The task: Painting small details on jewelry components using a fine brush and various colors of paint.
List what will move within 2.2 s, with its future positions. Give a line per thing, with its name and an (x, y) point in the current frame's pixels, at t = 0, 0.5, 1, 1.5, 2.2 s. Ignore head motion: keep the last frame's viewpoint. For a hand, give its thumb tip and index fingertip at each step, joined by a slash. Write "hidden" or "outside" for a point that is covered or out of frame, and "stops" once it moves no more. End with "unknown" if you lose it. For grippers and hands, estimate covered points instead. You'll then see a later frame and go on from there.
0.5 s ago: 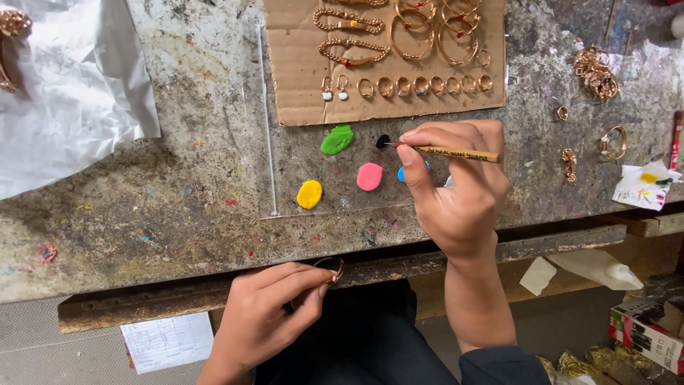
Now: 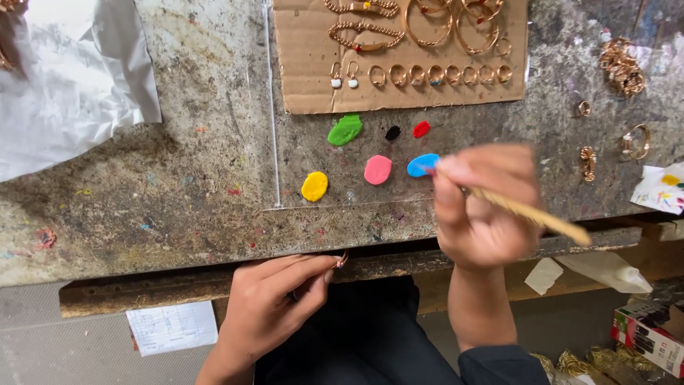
fine wooden-handled paintbrush: (511, 205) (408, 294) (402, 291) stops
right hand: (444, 180)/(457, 176) (369, 280)/(378, 278) (363, 275)/(371, 271) stops

